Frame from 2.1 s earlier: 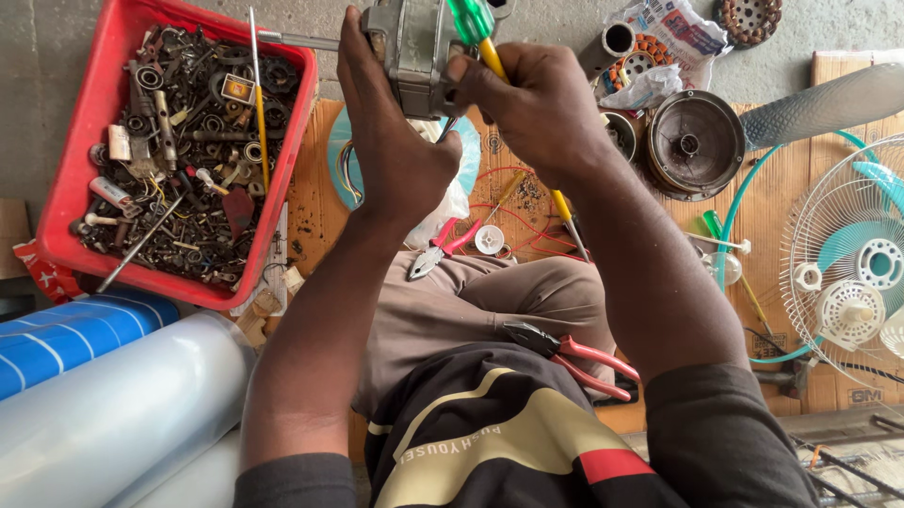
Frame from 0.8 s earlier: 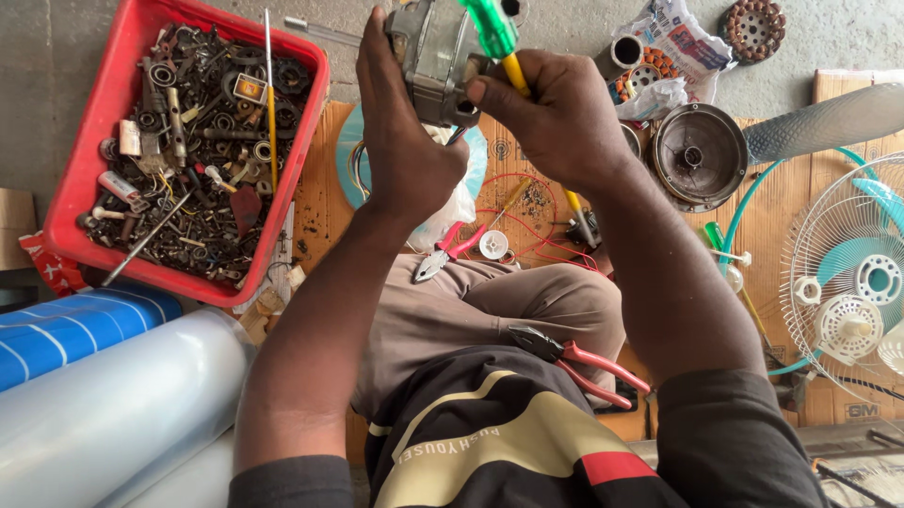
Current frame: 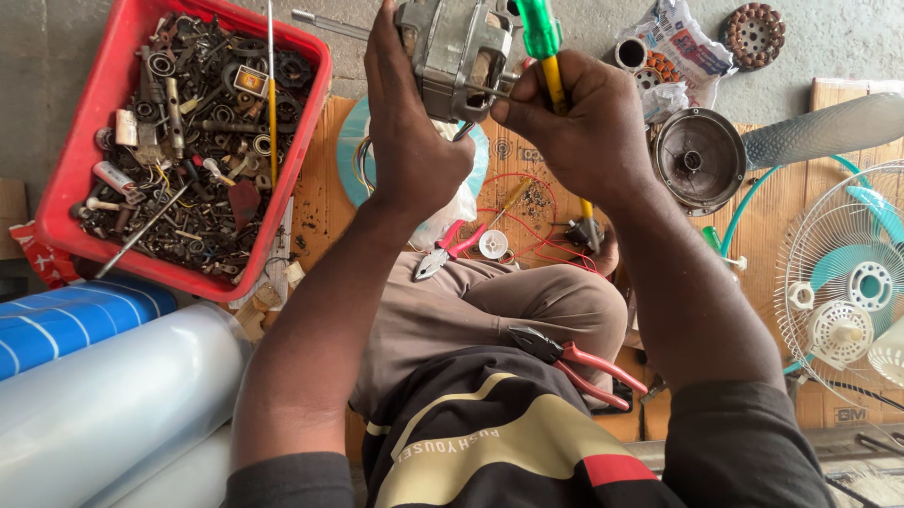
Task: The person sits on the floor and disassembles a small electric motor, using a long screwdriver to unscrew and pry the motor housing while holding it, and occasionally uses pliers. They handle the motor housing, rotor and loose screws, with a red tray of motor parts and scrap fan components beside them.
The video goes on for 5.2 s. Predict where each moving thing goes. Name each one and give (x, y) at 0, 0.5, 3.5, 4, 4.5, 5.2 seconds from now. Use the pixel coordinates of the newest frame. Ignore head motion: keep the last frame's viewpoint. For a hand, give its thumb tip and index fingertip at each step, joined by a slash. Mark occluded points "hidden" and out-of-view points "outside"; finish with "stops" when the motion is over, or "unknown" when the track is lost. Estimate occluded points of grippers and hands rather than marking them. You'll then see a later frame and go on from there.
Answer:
grey metal fan motor: (452, 59) (434, 113) hidden (458, 100) (458, 92) (454, 91)
long yellow screwdriver with green handle: (558, 96) hidden (642, 183) (640, 168) (651, 154) (657, 175)
left hand: (463, 125)/(384, 18) (449, 144)/(404, 74) unknown

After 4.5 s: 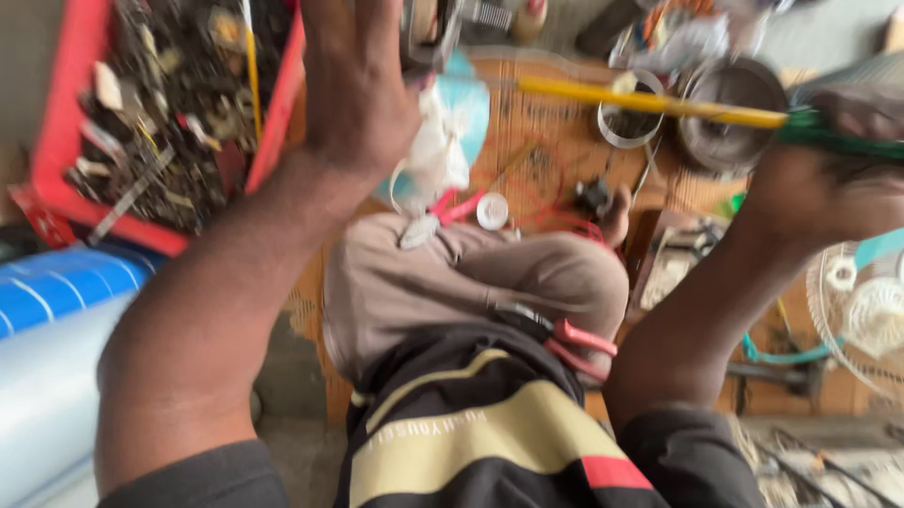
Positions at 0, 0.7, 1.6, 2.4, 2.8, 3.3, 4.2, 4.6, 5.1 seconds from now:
grey metal fan motor: (428, 31) (425, 30) (435, 24) (436, 28) (435, 28) (437, 26) (389, 1) outside outside
long yellow screwdriver with green handle: (671, 106) (674, 130) (656, 94) (659, 98) (660, 94) (653, 98) (635, 102) (627, 101) (607, 110)
left hand: (406, 69)/outside (393, 75)/outside (386, 64)/outside (379, 64)/outside (383, 68)/outside (383, 65)/outside (412, 83)/outside (412, 88)/outside (397, 86)/outside
right hand: outside outside (704, 81)/(719, 57) (691, 80)/(695, 61) (685, 95)/(709, 60) (681, 92)/(697, 71) (644, 106)/(679, 74) (651, 99)/(669, 76) (640, 101)/(653, 80)

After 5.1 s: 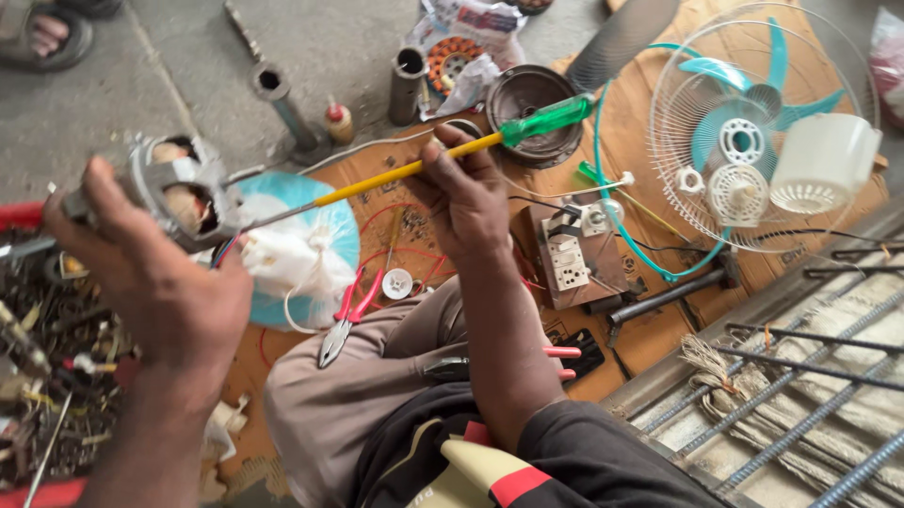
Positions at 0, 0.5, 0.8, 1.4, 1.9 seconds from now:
left hand: (235, 238)/(92, 175) (223, 246)/(82, 182) (229, 245)/(86, 186) (221, 246)/(79, 183) (213, 248)/(80, 184)

